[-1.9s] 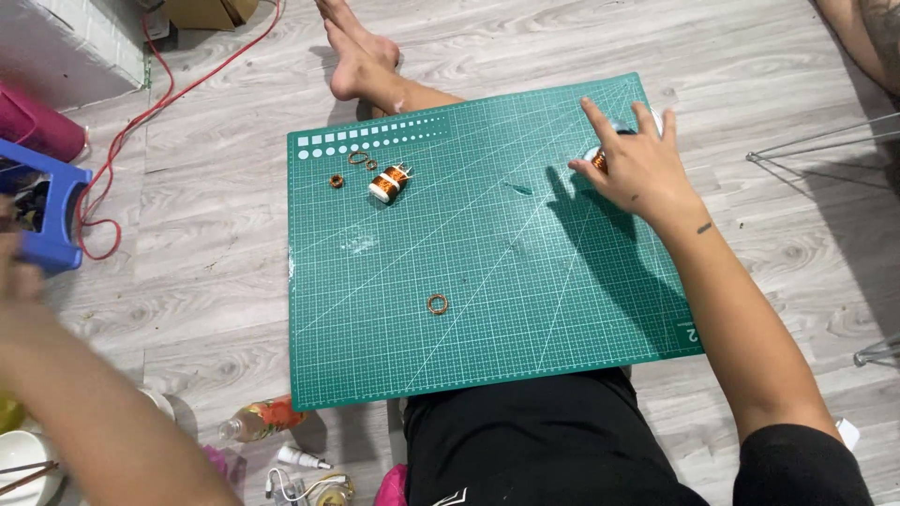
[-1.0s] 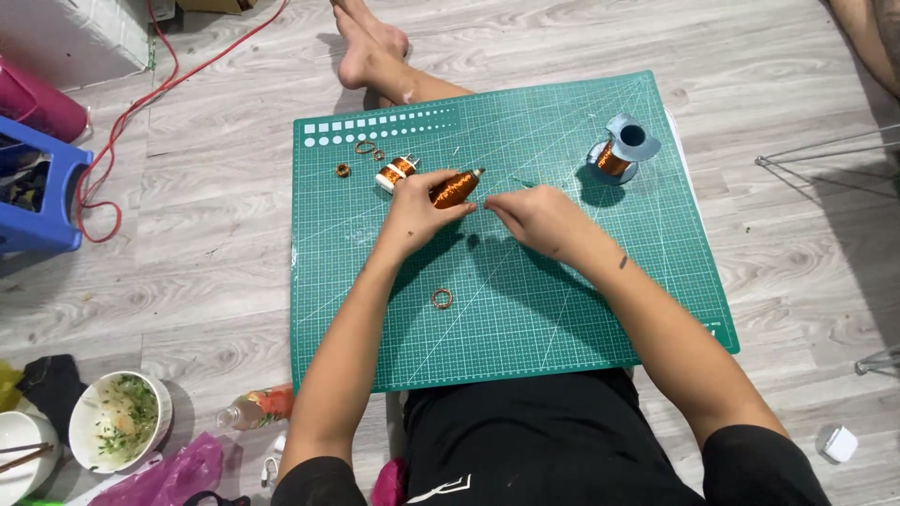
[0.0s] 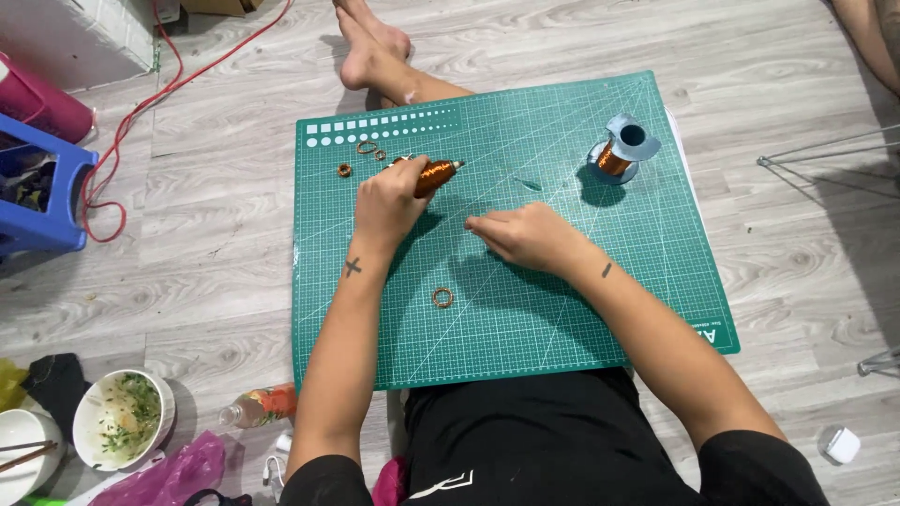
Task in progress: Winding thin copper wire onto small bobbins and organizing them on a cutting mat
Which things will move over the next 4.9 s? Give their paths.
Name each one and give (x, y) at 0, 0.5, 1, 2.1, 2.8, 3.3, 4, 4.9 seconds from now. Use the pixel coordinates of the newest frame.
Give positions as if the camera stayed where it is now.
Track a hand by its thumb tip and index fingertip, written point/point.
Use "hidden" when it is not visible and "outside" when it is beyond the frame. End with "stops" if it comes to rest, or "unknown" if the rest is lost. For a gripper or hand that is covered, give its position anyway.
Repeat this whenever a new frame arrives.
tapered bobbin wound with copper wire: (432, 177) (487, 231) (450, 200) (471, 212) (459, 199) (484, 222) (474, 216) (454, 191)
left hand: (431, 184)/(424, 157) (480, 219)/(488, 211) (445, 206)/(449, 183) (476, 224)/(477, 194) (463, 210)/(458, 182) (485, 232)/(489, 203) (483, 231)/(484, 196) (485, 205)/(476, 173)
right hand: (479, 227)/(471, 227) (506, 179)/(498, 170) (486, 221)/(476, 221) (510, 212)/(506, 214) (494, 228)/(483, 218) (509, 189)/(502, 195) (504, 195)/(494, 194) (704, 383)/(600, 467)

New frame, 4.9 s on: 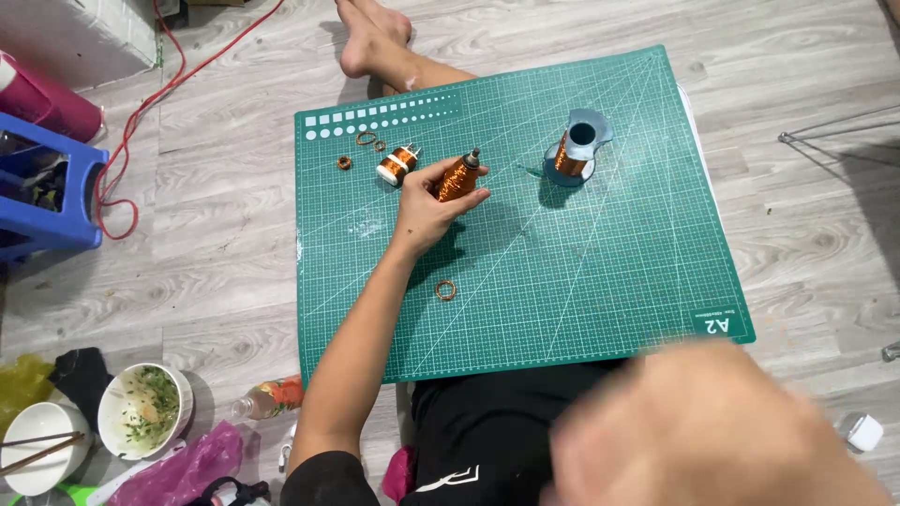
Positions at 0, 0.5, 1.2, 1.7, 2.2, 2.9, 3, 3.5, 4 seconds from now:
tapered bobbin wound with copper wire: (457, 180) (463, 180) (434, 161) (393, 144) (240, 151) (460, 181) (471, 183) (452, 180) (485, 204)
blue spool of copper wire: (577, 148) (577, 148) (571, 151) (577, 171) (635, 163) (627, 149) stops
left hand: (489, 195)/(480, 161) (492, 194)/(483, 163) (467, 173)/(457, 155) (419, 147)/(416, 141) (259, 132)/(256, 139) (495, 191)/(482, 166) (500, 199)/(486, 167) (459, 199)/(455, 167) (482, 211)/(488, 185)

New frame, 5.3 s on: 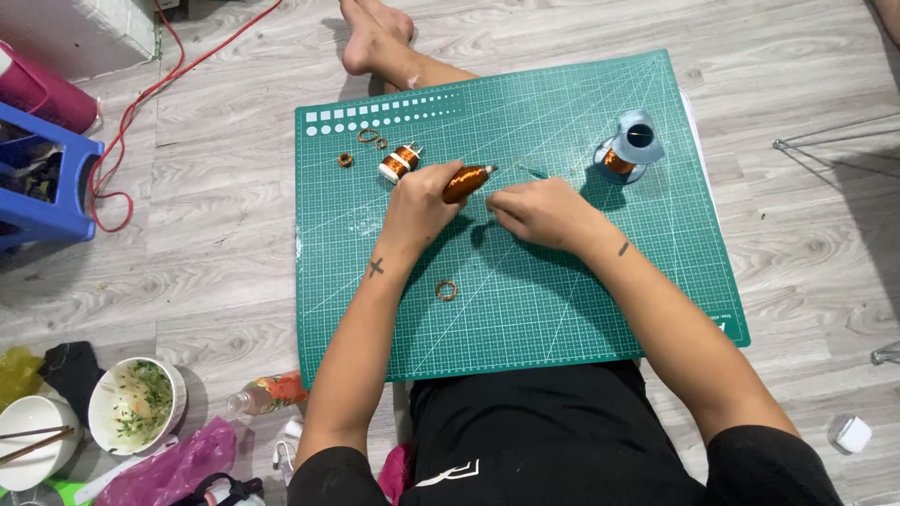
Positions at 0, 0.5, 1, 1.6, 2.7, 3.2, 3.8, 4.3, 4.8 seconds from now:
tapered bobbin wound with copper wire: (465, 183) (485, 216) (471, 195) (415, 168) (315, 152) (465, 190) (511, 229) (488, 211) (461, 201)
blue spool of copper wire: (629, 149) (629, 149) (629, 149) (613, 195) (608, 148) (618, 137) stops
left hand: (466, 202)/(466, 167) (488, 233)/(495, 199) (497, 212)/(491, 175) (446, 179)/(438, 152) (344, 143)/(333, 138) (485, 207)/(478, 171) (496, 241)/(502, 215) (470, 226)/(480, 195) (466, 214)/(468, 182)
right hand: (500, 205)/(497, 206) (506, 182)/(503, 185) (509, 182)/(501, 183) (641, 159)/(620, 178) (601, 127)/(628, 129) (500, 208)/(481, 197) (520, 178)/(515, 188) (516, 230)/(500, 226) (512, 205)/(503, 214)

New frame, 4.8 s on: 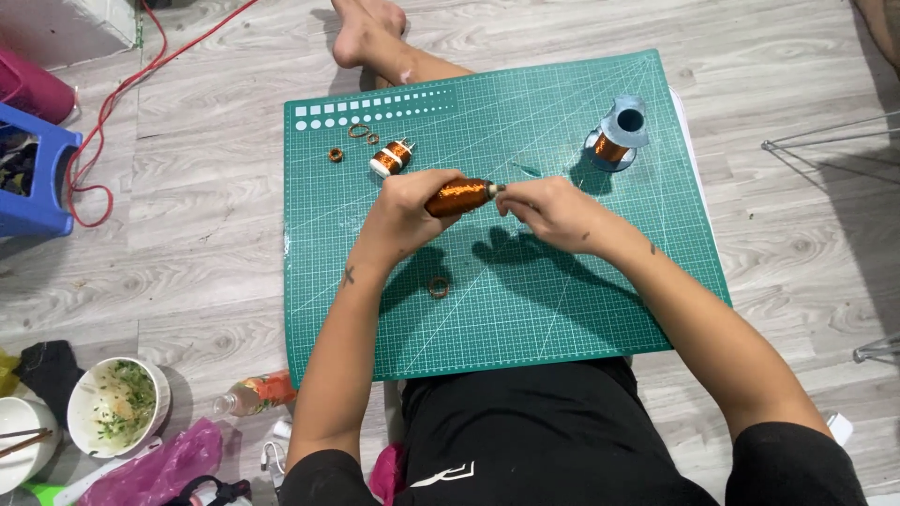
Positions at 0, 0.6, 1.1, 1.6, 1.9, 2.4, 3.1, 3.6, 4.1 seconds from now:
tapered bobbin wound with copper wire: (458, 197) (437, 158) (453, 168) (484, 183) (464, 165) (437, 158) (461, 177) (434, 158) (449, 167)
left hand: (462, 210)/(466, 178) (468, 177)/(458, 156) (484, 186)/(474, 161) (511, 202)/(498, 165) (497, 183)/(483, 154) (470, 175)/(457, 153) (490, 199)/(481, 170) (463, 178)/(453, 155) (471, 191)/(459, 157)
right hand: (510, 201)/(500, 211) (520, 183)/(511, 173) (523, 180)/(519, 177) (515, 182)/(509, 175) (520, 186)/(506, 183) (518, 181)/(507, 178) (497, 196)/(491, 190) (507, 205)/(497, 195) (496, 206)/(487, 167)

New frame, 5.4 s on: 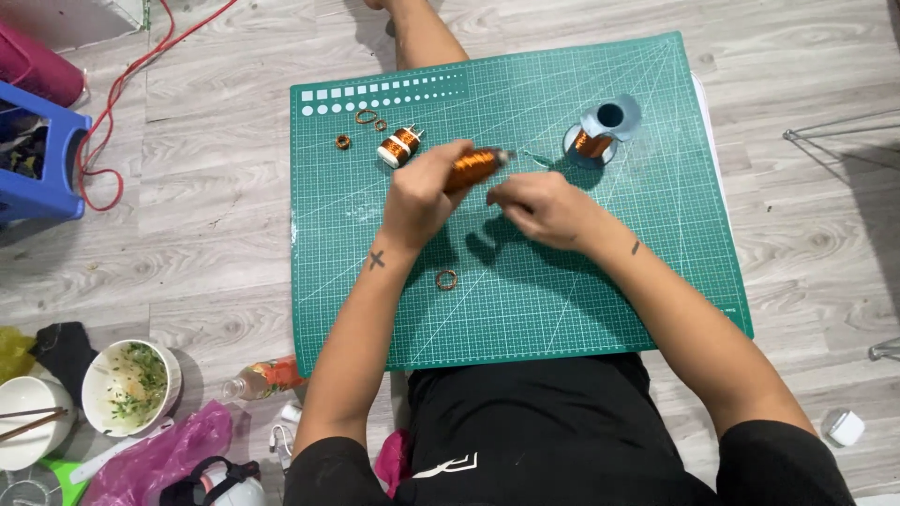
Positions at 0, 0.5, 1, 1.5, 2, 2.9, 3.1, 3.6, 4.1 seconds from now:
tapered bobbin wound with copper wire: (474, 167) (520, 214) (466, 160) (500, 213) (483, 199) (419, 122) (388, 108) (287, 104) (477, 147)
blue spool of copper wire: (600, 131) (600, 131) (600, 131) (600, 131) (551, 157) (553, 170) (582, 160) (629, 125) (634, 132)
left hand: (476, 173)/(474, 143) (502, 199)/(515, 188) (470, 177)/(463, 144) (483, 222)/(491, 191) (501, 216)/(504, 178) (445, 134)/(436, 127) (414, 117)/(404, 111) (315, 94)/(306, 103) (497, 173)/(487, 141)
right hand: (503, 199)/(496, 203) (535, 154)/(525, 152) (501, 190)/(501, 193) (518, 169)/(506, 164) (523, 167)/(519, 163) (514, 177)/(533, 113) (542, 163)/(564, 101) (597, 121)/(626, 65) (500, 178)/(494, 140)

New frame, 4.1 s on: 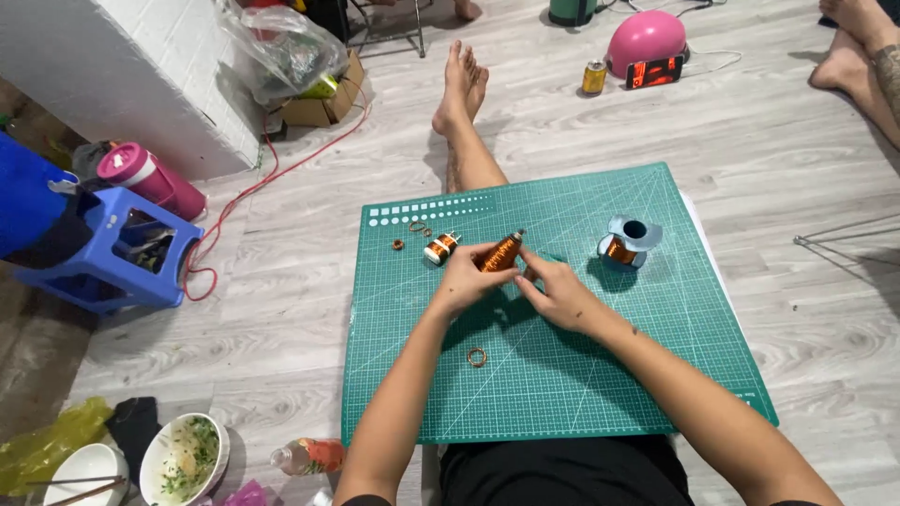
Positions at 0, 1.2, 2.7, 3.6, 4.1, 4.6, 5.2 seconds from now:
tapered bobbin wound with copper wire: (499, 256) (530, 288) (490, 262) (534, 306) (501, 270) (465, 244) (295, 236)
blue spool of copper wire: (627, 243) (627, 243) (627, 243) (586, 262) (567, 270) (557, 267) (627, 248)
left hand: (516, 277)/(508, 251) (518, 288)/(525, 268) (507, 269)/(493, 248) (524, 307)/(532, 286) (521, 281)/(505, 255) (489, 260)/(476, 242) (324, 234)/(309, 229)
right hand: (518, 281)/(512, 252) (545, 277)/(534, 272) (529, 287)/(532, 284) (542, 264)/(541, 258) (556, 258)/(557, 250) (536, 278)/(546, 233) (596, 254)/(609, 199)

